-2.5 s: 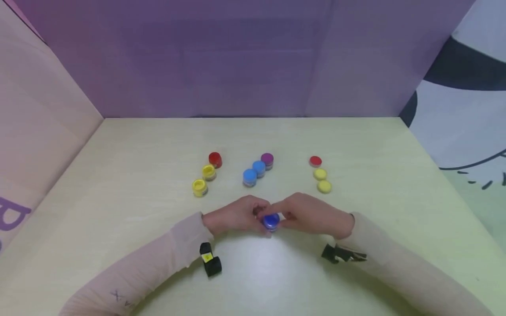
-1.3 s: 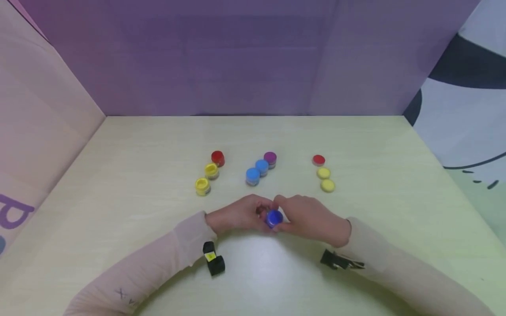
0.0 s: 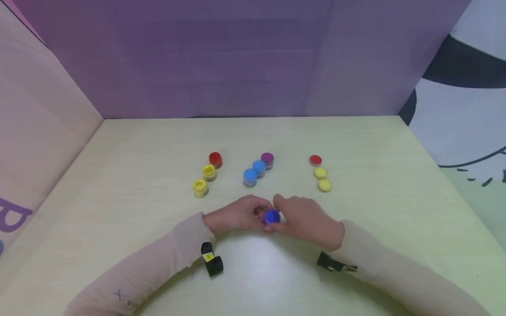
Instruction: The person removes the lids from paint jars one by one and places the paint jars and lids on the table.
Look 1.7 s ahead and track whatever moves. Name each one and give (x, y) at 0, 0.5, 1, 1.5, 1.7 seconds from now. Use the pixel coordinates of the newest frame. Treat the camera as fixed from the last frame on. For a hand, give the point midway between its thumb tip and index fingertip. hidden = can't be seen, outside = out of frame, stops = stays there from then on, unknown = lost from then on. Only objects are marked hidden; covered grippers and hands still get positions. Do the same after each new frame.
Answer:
dark blue paint jar: (271, 221) (271, 222) (269, 223) (266, 221) (259, 218)
dark blue lid: (272, 216) (271, 217) (277, 214) (290, 205) (298, 199)
left hand: (275, 224) (274, 225) (275, 225) (271, 224) (264, 222)
right hand: (273, 222) (275, 220) (280, 217) (292, 208) (300, 201)

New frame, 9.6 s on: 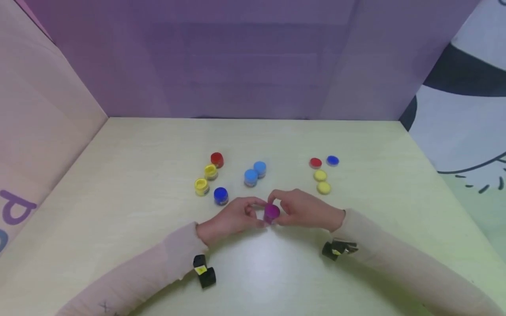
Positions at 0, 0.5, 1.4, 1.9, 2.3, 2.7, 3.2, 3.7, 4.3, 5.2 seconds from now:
left hand: (269, 214) (272, 216) (278, 220) (277, 220) (278, 220) (276, 219) (277, 222) (276, 222) (273, 224) (278, 223)

